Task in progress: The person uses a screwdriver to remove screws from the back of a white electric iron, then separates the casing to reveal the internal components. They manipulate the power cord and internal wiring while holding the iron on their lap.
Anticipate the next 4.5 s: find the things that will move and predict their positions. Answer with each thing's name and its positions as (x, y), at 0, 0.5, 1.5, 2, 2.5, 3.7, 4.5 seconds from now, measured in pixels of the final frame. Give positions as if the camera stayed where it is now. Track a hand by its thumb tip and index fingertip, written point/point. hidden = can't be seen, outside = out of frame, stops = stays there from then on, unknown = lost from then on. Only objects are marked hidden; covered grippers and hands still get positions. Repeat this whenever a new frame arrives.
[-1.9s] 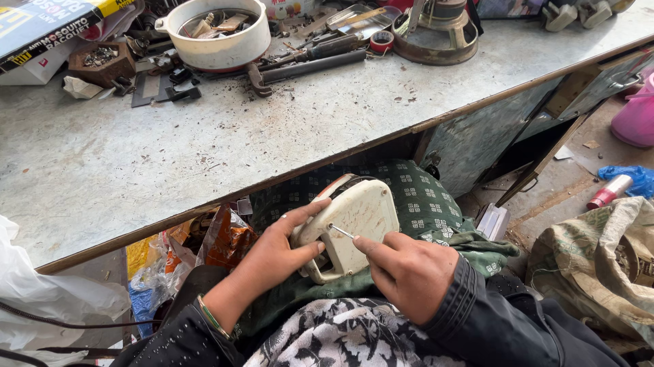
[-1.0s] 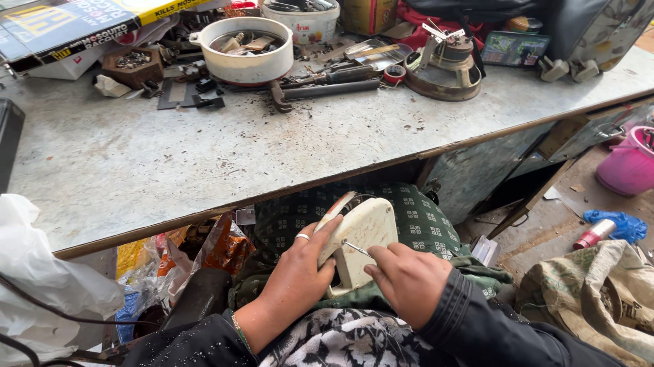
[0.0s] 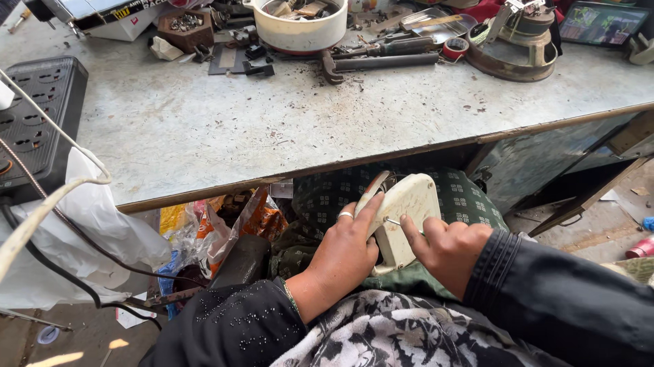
green-handled screwdriver: (396, 222) (391, 217) (436, 254) (435, 259) (427, 248) (446, 100) (446, 100)
left hand: (371, 243)/(376, 191) (369, 242)/(372, 190) (390, 226)/(394, 209) (394, 235)/(397, 232) (400, 245)/(401, 235) (363, 204)/(360, 197) (392, 239)/(384, 238)
right hand: (439, 251)/(404, 215) (419, 241)/(393, 213) (463, 272)/(436, 250) (446, 280)/(431, 250) (443, 270)/(437, 239) (424, 151)/(427, 142) (398, 257)/(402, 241)

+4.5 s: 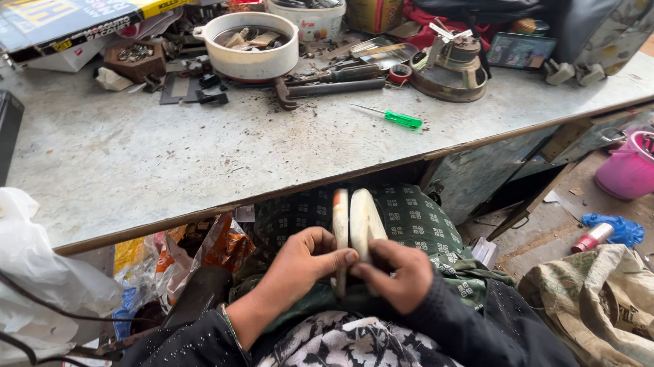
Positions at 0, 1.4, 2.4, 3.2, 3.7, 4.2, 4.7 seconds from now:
white and orange plastic casing: (358, 232) (378, 213) (423, 273) (390, 253) (389, 237) (352, 182) (311, 164)
white spool with coiled black cord: hidden (373, 237) (395, 250) (367, 225) (368, 284) (370, 258) (379, 219)
left hand: (352, 253)/(345, 252) (364, 266)/(362, 245) (362, 304)/(385, 265) (341, 294)/(347, 260) (346, 279)/(347, 232) (330, 232)/(323, 199) (301, 212)/(300, 181)
right hand: (359, 270)/(363, 253) (421, 232)/(402, 187) (431, 204)/(402, 206) (463, 196)/(410, 209) (438, 198)/(403, 198) (408, 229)/(387, 202) (402, 252)/(386, 224)

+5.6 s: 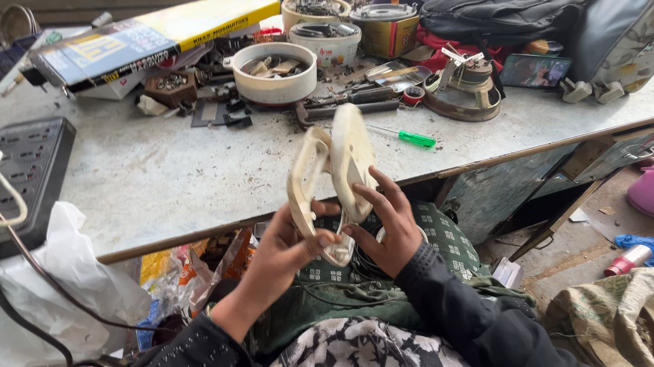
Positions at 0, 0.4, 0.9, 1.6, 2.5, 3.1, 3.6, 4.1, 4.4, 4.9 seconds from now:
white and orange plastic casing: (335, 175) (370, 188) (408, 262) (391, 258) (383, 263) (357, 271) (379, 260) (388, 284) (390, 280) (398, 255)
left hand: (324, 238)/(324, 209) (360, 288)/(350, 231) (370, 351)/(382, 279) (337, 302)/(356, 267) (342, 254)/(344, 236) (349, 248)/(336, 237) (350, 302)/(362, 250) (363, 326)/(378, 295) (359, 296)/(370, 266) (354, 279)/(353, 249)
right hand: (346, 231)/(358, 189) (371, 234)/(380, 210) (434, 208)/(389, 200) (499, 203)/(458, 201) (415, 256)/(455, 243) (371, 298)/(396, 274) (480, 347)/(469, 282) (481, 223)/(422, 231) (516, 213)/(432, 213) (450, 242)/(379, 243)

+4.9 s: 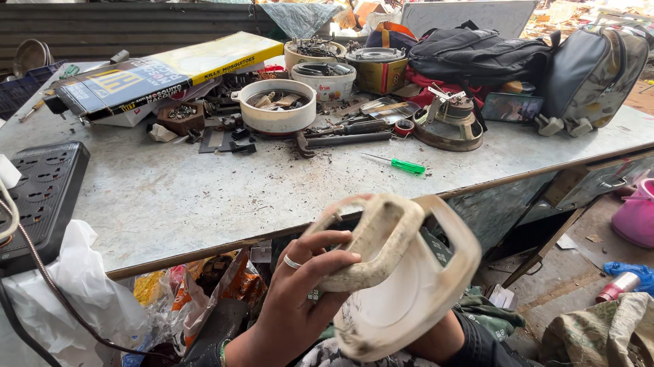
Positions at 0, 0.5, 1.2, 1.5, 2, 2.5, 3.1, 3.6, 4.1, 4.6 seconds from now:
white and orange plastic casing: (393, 270) (379, 261) (400, 297) (385, 281) (390, 282) (443, 240) (392, 261) (390, 265) (409, 297) (379, 301)
left hand: (354, 289)/(354, 260) (381, 329)/(395, 316) (376, 323)/(380, 285) (357, 305)/(364, 269) (358, 306)/(363, 274) (358, 284)/(359, 247) (379, 303)/(388, 274) (388, 319)/(362, 261) outside/(353, 235) outside/(352, 239)
right hand: (441, 261)/(376, 261) (508, 248)/(436, 247) (460, 272)/(436, 256) (432, 305)/(421, 262) (447, 253)/(379, 261) (550, 265)/(493, 219) (396, 316)/(410, 237) (417, 309)/(424, 253) (415, 321)/(427, 284) outside/(427, 289)

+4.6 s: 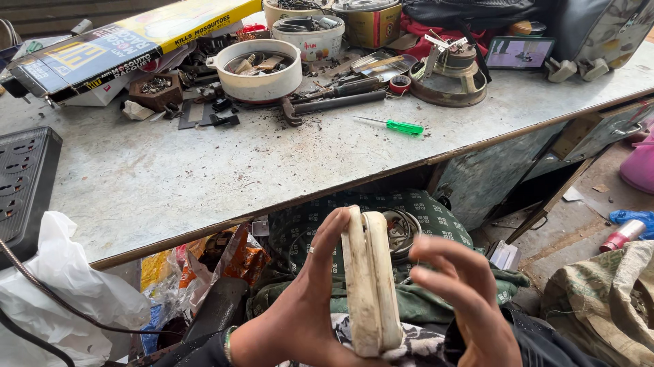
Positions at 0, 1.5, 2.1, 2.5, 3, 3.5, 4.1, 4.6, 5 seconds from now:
white and orange plastic casing: (370, 280) (396, 294) (210, 281) (231, 251) (257, 232) (297, 305) (321, 285) (313, 287) (321, 326)
left hand: (377, 366)/(337, 215) outside/(365, 256) (187, 330)/(216, 255) (218, 270)/(228, 233) (238, 262)/(255, 222) (259, 350)/(282, 280) (302, 306)/(302, 264) (296, 314)/(303, 259) (301, 357)/(322, 302)
right hand: outside/(422, 266) (411, 357)/(438, 244) (440, 275)/(453, 220) (448, 286)/(451, 242) (439, 293)/(433, 249) (359, 340)/(353, 250) (360, 284)/(351, 251) (355, 298)/(347, 249) (370, 345)/(334, 302)

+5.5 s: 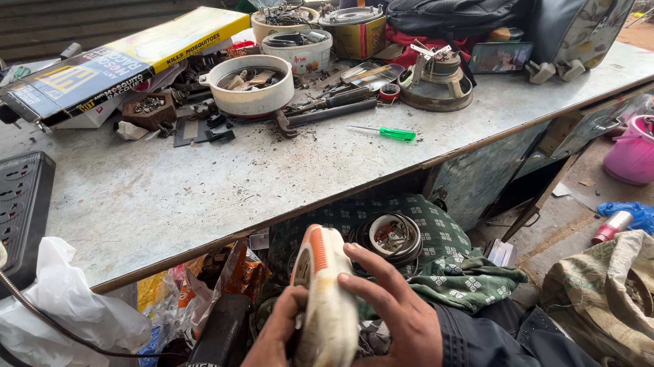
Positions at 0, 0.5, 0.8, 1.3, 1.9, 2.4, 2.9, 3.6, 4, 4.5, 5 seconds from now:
white and orange plastic casing: (325, 296) (302, 293) (318, 292) (327, 289) (320, 293) (301, 283) (267, 300) (284, 248) hidden hidden hidden
white spool with coiled black cord: (388, 236) (388, 236) (388, 236) (388, 236) (388, 236) (388, 236) (388, 236) (388, 236) (388, 236) (386, 230) (390, 255)
left hand: (328, 336)/(322, 289) (317, 325)/(297, 270) (359, 354)/(319, 275) (349, 346)/(313, 275) (346, 351)/(294, 276) (342, 340)/(287, 256) (283, 313)/(254, 279) (281, 224)/(270, 229) (308, 210)/(297, 212) (371, 236)/(355, 215) (367, 263)/(362, 249)
right hand: (344, 364)/(339, 275) (365, 316)/(365, 295) (361, 352)/(343, 302) (382, 289)/(368, 300) (388, 291)/(368, 298) (376, 317)/(357, 282) (440, 282)/(430, 240) (496, 236)/(485, 208) (446, 251)/(435, 230) (406, 231)/(413, 210) (420, 256)/(416, 226)

